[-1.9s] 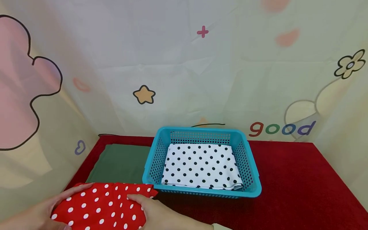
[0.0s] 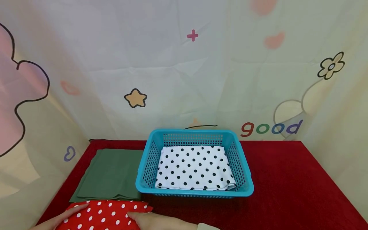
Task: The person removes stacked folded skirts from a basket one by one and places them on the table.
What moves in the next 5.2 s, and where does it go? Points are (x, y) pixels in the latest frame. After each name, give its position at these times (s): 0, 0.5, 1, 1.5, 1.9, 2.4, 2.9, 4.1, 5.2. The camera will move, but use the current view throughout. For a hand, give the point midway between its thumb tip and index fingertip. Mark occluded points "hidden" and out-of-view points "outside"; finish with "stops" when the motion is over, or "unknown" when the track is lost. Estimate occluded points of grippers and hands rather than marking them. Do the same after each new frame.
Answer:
red skirt with white polka dots: (102, 218) (101, 218) (75, 213) stops
left hand: (88, 213) (87, 211) (81, 206) (94, 187) (114, 176) (140, 163) (157, 155) (173, 147) (175, 152)
right hand: (134, 225) (137, 224) (143, 217) (143, 211) (149, 193) (164, 173) (179, 162) (207, 147) (214, 153)

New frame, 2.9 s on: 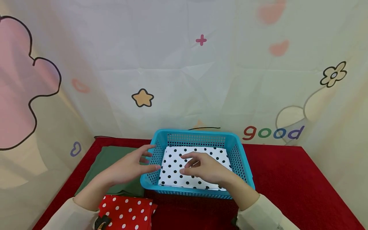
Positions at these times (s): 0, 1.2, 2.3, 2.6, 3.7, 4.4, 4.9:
white skirt with black polka dots: (179, 166) (179, 166) (196, 165) (196, 164) stops
left hand: (162, 153) (177, 147) (178, 152) (178, 153) (181, 155) (182, 154) (183, 151)
right hand: (182, 161) (210, 148) (216, 154) (215, 156) (216, 155) (214, 155) (213, 152)

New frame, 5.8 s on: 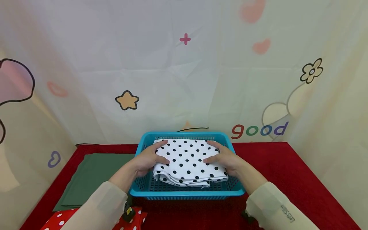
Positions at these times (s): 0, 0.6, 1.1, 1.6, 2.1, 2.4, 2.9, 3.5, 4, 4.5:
white skirt with black polka dots: (188, 162) (190, 158) (191, 157) (190, 157) (190, 160) (191, 163) (192, 166) (193, 172) (196, 180) (197, 191)
left hand: (172, 148) (172, 145) (172, 144) (169, 144) (169, 146) (170, 149) (170, 152) (171, 158) (172, 163) (171, 173)
right hand: (205, 148) (208, 143) (209, 142) (209, 142) (210, 144) (212, 146) (212, 150) (214, 156) (218, 162) (219, 171)

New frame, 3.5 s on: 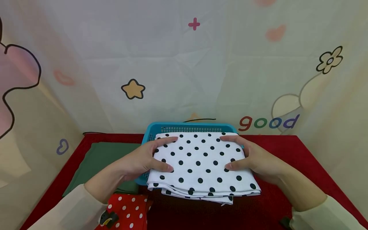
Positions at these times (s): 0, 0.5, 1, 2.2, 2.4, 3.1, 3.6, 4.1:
white skirt with black polka dots: (200, 165) (203, 172) (204, 183) (207, 205) (208, 210) (210, 222) stops
left hand: (178, 150) (179, 155) (178, 165) (181, 188) (183, 193) (188, 213) stops
right hand: (222, 149) (226, 155) (226, 164) (232, 187) (234, 191) (235, 209) (229, 207) (228, 212)

